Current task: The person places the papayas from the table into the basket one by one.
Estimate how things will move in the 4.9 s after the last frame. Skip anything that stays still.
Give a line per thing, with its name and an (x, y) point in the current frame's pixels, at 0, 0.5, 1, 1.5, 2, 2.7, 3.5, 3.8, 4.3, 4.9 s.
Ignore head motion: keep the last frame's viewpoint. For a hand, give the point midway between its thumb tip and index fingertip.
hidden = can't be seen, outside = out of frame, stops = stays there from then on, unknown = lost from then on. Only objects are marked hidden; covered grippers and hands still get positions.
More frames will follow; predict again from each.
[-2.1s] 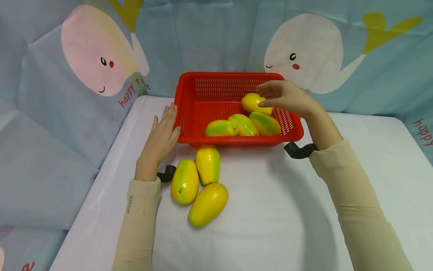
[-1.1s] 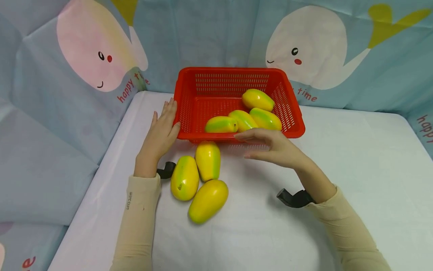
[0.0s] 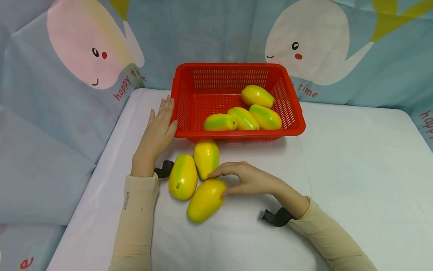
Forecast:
yellow-green papaya: (207, 200) (207, 201) (206, 205) (208, 208) (209, 209) (212, 203) (216, 194) (218, 190) (222, 184) (225, 177)
right hand: (210, 189) (209, 195) (208, 205) (207, 207) (207, 210) (209, 203) (214, 194) (216, 192) (221, 184) (226, 178)

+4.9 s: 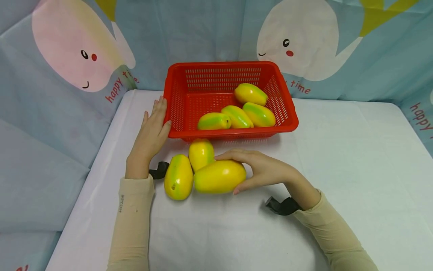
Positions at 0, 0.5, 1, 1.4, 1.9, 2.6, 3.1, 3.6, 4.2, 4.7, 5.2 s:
yellow-green papaya: (220, 176) (224, 166) (228, 153) (232, 140) (233, 113) (208, 94) (206, 95) (210, 99) (209, 99) (205, 103) (202, 102)
right hand: (220, 177) (224, 168) (228, 154) (233, 140) (234, 112) (207, 92) (204, 92) (206, 94) (207, 94) (209, 92) (217, 98)

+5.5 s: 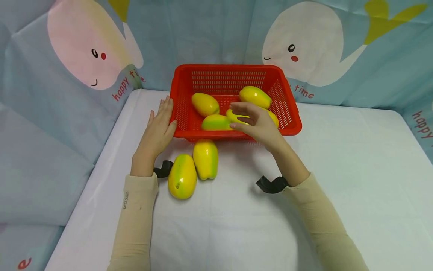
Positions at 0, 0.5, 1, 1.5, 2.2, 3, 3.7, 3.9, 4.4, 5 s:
right hand: (226, 114) (212, 142) (208, 158) (208, 157) (208, 156) (209, 153) stops

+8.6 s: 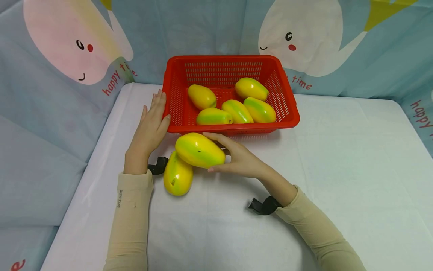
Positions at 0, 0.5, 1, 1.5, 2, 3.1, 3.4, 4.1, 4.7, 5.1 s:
yellow-green papaya: (200, 151) (202, 147) (204, 127) (196, 107) (193, 102) (186, 111) stops
right hand: (201, 152) (203, 148) (206, 130) (197, 106) (193, 102) (193, 113) (188, 138) (178, 170) stops

